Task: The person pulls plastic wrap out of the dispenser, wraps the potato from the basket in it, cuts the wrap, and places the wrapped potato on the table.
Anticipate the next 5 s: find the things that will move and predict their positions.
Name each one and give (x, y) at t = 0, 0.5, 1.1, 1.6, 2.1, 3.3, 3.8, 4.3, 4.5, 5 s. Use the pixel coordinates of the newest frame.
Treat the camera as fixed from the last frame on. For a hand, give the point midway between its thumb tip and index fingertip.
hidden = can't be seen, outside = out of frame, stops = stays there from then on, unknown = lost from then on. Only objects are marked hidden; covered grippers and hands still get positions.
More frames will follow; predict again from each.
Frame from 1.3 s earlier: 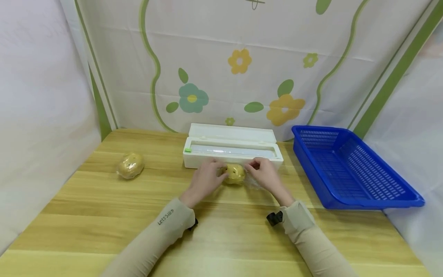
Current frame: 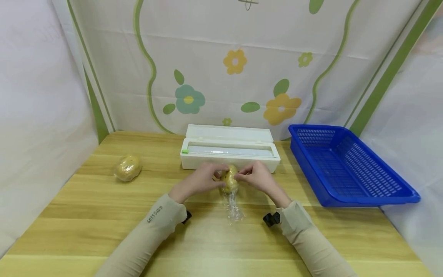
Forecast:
left hand: (228, 179) (229, 180) (229, 182) (230, 182) (221, 185) (225, 204) (230, 194) (228, 192) stops
right hand: (236, 179) (236, 180) (236, 184) (235, 183) (245, 186) (237, 198) (238, 190) (235, 191) (234, 188) (232, 186)

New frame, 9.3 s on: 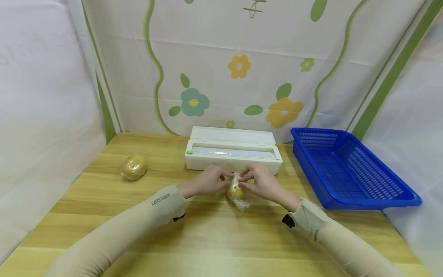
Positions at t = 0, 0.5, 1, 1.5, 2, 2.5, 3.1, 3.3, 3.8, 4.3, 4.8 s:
left hand: (233, 182) (235, 179) (234, 187) (233, 192) (235, 202) (236, 209) (236, 203) (235, 197) stops
right hand: (239, 185) (249, 183) (250, 193) (244, 196) (241, 196) (241, 194) (243, 206) (242, 207) (240, 203) (242, 194) (242, 196)

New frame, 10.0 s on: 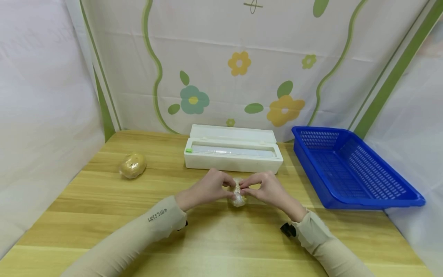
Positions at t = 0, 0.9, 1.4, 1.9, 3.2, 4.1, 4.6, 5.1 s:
left hand: (237, 195) (236, 196) (234, 195) (237, 197) (236, 182) (233, 200) (233, 201) (234, 203)
right hand: (240, 192) (248, 193) (244, 194) (243, 197) (242, 190) (237, 201) stops

